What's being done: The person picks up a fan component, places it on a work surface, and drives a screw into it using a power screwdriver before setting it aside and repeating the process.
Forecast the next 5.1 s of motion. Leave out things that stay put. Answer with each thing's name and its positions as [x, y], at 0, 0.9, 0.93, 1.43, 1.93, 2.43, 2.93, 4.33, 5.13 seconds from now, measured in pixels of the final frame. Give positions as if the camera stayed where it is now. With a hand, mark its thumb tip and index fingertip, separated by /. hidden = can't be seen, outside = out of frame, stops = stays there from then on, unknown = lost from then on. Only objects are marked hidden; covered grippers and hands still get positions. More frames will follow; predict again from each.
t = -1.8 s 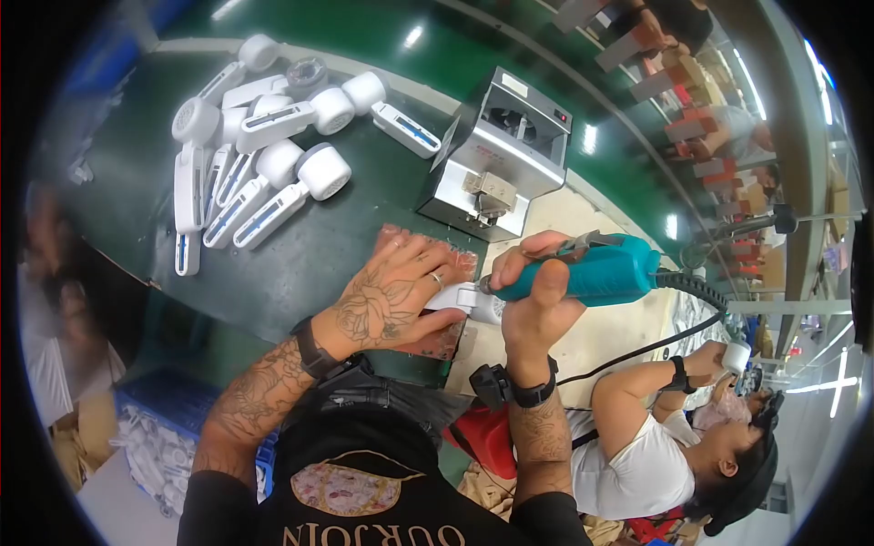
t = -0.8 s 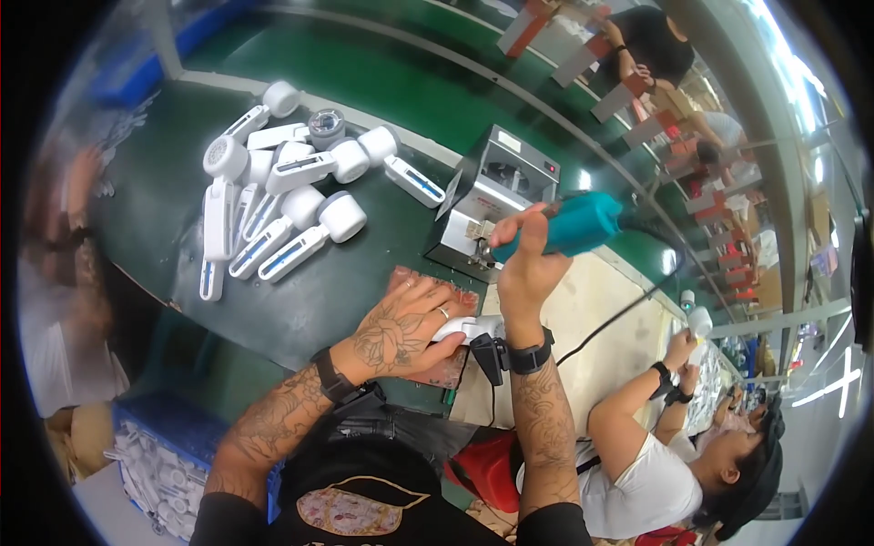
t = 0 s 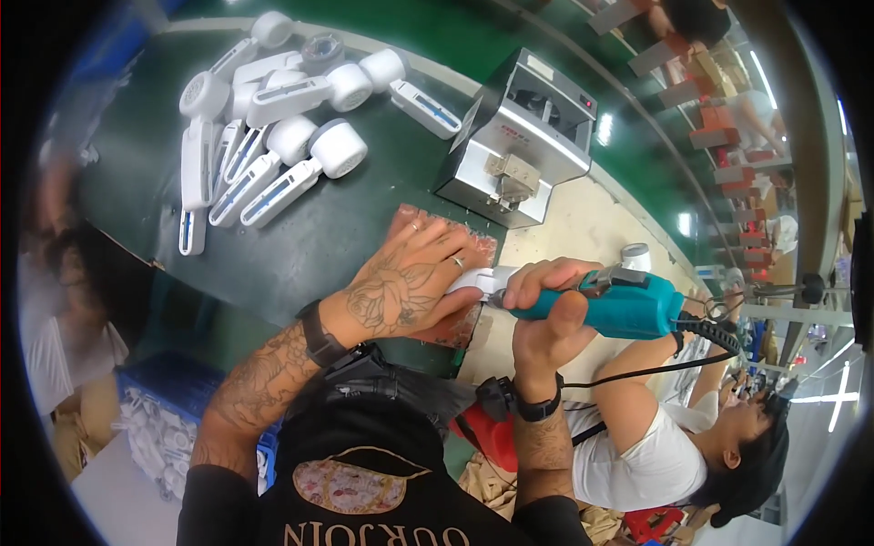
teal power screwdriver: [608, 306] [655, 270] [652, 269] [643, 272] [634, 276] [631, 285] [614, 346] [623, 160] [612, 241]
white handheld fan: [478, 284] [318, 180] [290, 169] [150, 168] [123, 149] [152, 127] hidden hidden hidden
white handheld fan: [635, 259] [635, 259] [635, 259] [635, 259] [635, 259] [635, 259] [635, 259] [488, 276] [485, 276]
left hand: [468, 294]/[482, 255] [330, 236]/[311, 199] [289, 215]/[275, 184] [134, 172]/[171, 178] [107, 167]/[139, 160] [161, 151]/[147, 157] [566, 227]/[565, 197] [475, 297]/[484, 249] [475, 296]/[482, 251]
right hand: [578, 299]/[552, 267] [660, 255]/[649, 234] [654, 253]/[645, 233] [631, 264]/[624, 244] [625, 266]/[615, 241] [625, 283]/[618, 244] [594, 348]/[592, 303] [597, 136]/[567, 132] [590, 234]/[550, 211]

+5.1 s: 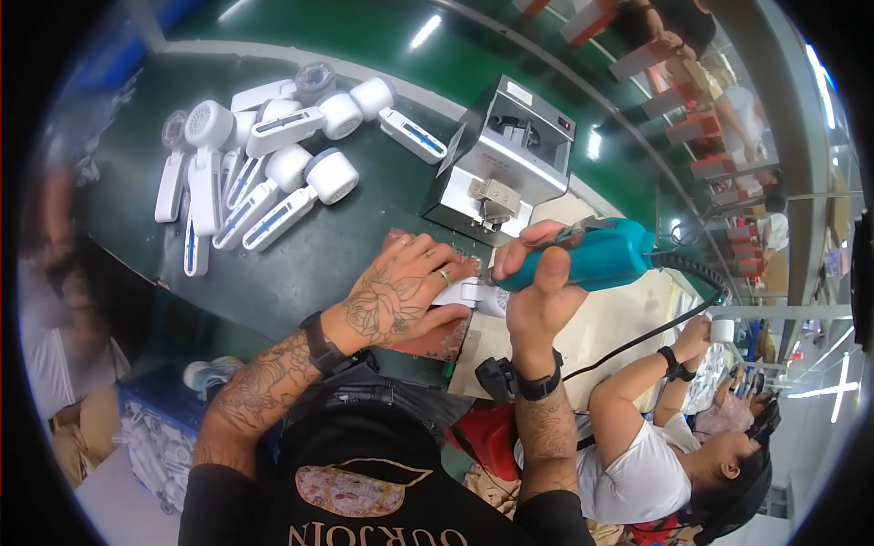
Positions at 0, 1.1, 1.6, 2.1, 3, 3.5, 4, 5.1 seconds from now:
teal power screwdriver: [584, 259] [581, 186] [585, 300] [496, 216] [602, 221] [590, 204] [585, 217] [569, 214]
left hand: [463, 312]/[468, 270] [456, 297]/[467, 267] [453, 300]/[467, 267] [429, 280]/[438, 251] unknown
right hand: [561, 254]/[528, 233] [558, 179]/[537, 177] [558, 300]/[529, 264] [475, 251]/[488, 226] [589, 223]/[601, 209] [577, 207]/[595, 193] [569, 210]/[589, 199] [555, 208]/[576, 197]

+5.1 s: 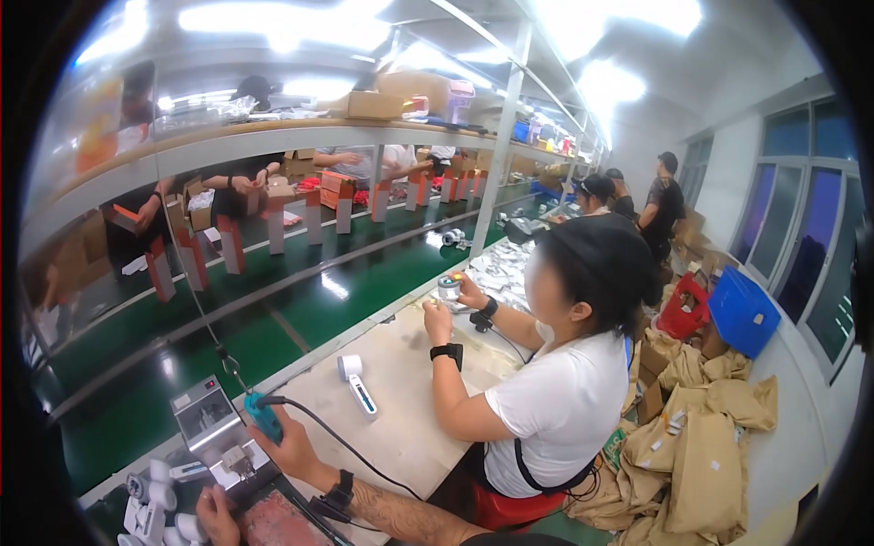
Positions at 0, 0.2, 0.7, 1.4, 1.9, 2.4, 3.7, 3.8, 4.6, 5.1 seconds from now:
teal power screwdriver: [264, 418] [263, 428] [269, 422] [275, 406] [277, 415] [275, 418] [291, 430] [295, 428] [315, 420] [306, 420]
right hand: [252, 428]/[257, 405] [254, 438]/[258, 416] [260, 434]/[262, 412] [268, 421]/[273, 396] [273, 432]/[278, 409] [270, 433]/[278, 411] [280, 440]/[284, 433] [282, 439]/[286, 433] [286, 439]/[289, 416] [283, 434]/[286, 441]

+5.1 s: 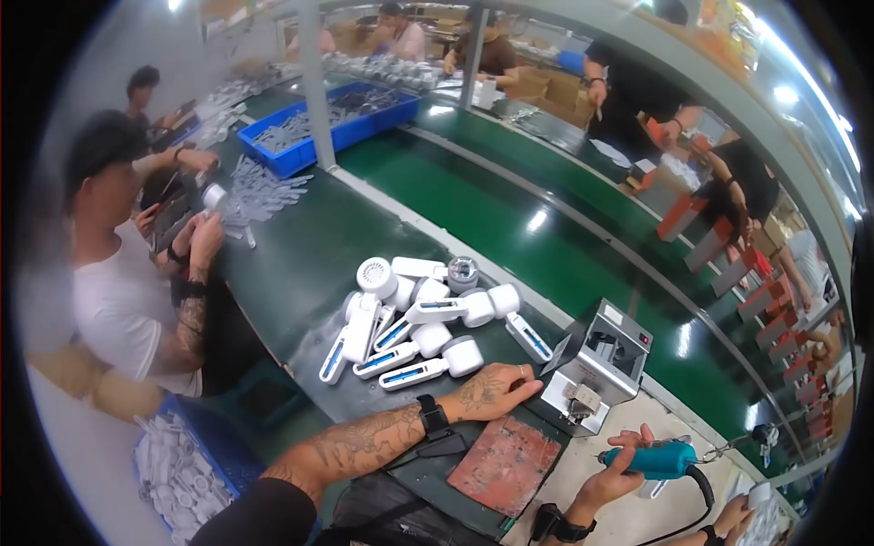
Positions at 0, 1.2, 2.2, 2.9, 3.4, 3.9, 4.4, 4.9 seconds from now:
teal power screwdriver: [653, 460] [654, 456] [653, 455] [647, 460] [626, 490] outside outside [675, 452]
white handheld fan: [655, 487] [655, 487] [655, 487] [655, 487] [655, 487] [671, 459] [626, 478] [547, 475]
left hand: [538, 384]/[527, 387] [551, 395]/[527, 399] [549, 388]/[528, 400] [544, 392]/[525, 401] [588, 420]/[580, 422] [667, 474]/[659, 452] [618, 488]/[625, 473] [531, 485]/[543, 459]
right hand: [634, 444]/[618, 440] [639, 441]/[619, 436] [632, 441]/[637, 427] [624, 445]/[641, 426] [597, 489]/[619, 464] outside/[611, 524] outside/[608, 521] [668, 445]/[641, 426]

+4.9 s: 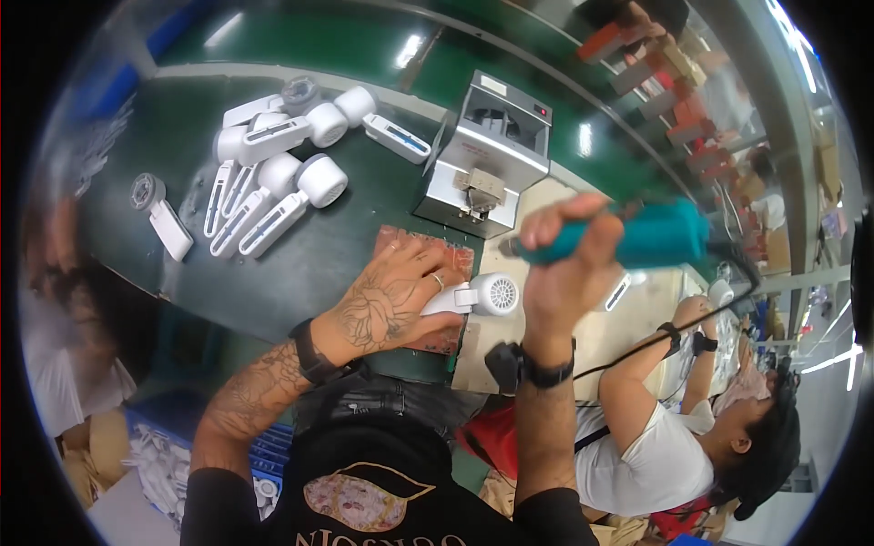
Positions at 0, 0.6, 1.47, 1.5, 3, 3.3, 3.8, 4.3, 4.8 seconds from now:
teal power screwdriver: [625, 238] [568, 182] [566, 245] [566, 245] [570, 288] [570, 285] [609, 403] [614, 406] [601, 445]
white handheld fan: [468, 296] [458, 294] [456, 292] [456, 292] [454, 293] [455, 294] [446, 308] [235, 207] [137, 153]
left hand: [454, 314]/[456, 278] [448, 313]/[457, 270] [449, 312]/[453, 270] [449, 312]/[453, 269] [442, 305]/[451, 275] [444, 309]/[457, 276] [419, 320]/[426, 288] [215, 178]/[204, 151] [608, 265]/[597, 248]
right hand: [615, 227]/[567, 208] [539, 162]/[513, 172] [525, 239]/[506, 244] [527, 238]/[507, 243] [531, 283]/[510, 274] [546, 279]/[525, 275] [614, 424]/[583, 372] [590, 432]/[569, 370] [570, 463]/[567, 409]

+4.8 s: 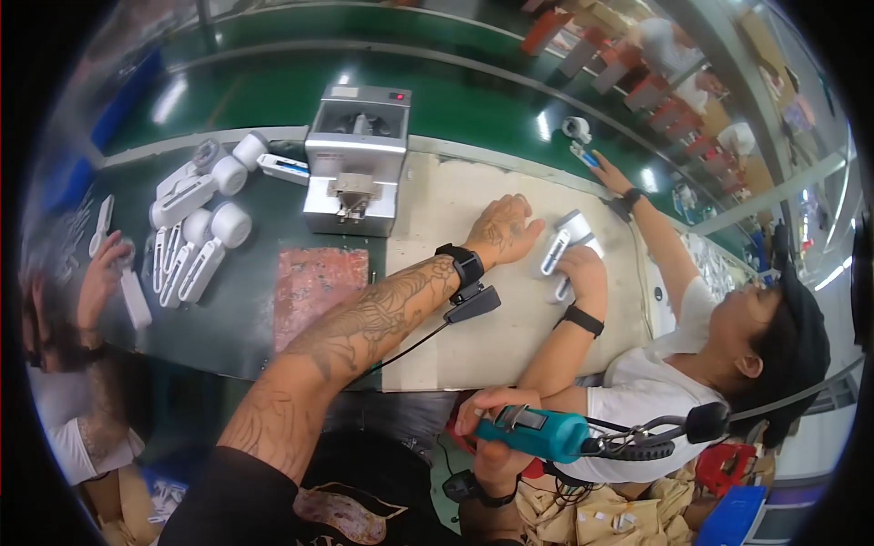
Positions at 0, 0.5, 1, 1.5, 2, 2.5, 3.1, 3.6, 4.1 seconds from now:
teal power screwdriver: [533, 430] [536, 423] [544, 363] [388, 129] [403, 209] [399, 225] [418, 186] [388, 151] [406, 260]
white handheld fan: [563, 242] [558, 238] [371, 312] [332, 304] [346, 296] [344, 298] [348, 294] [342, 297] [341, 298]
left hand: [542, 231]/[528, 217] [553, 250]/[544, 226] [378, 317]/[371, 302] [357, 319]/[361, 281] [355, 316]/[356, 279] stops
right hand: [486, 454]/[486, 393] [490, 446]/[492, 390] [524, 383]/[488, 321] [352, 124]/[354, 135] [361, 213]/[370, 202] [357, 236]/[371, 226] [381, 170]/[374, 185] [353, 148]/[355, 171] [365, 268]/[377, 253]

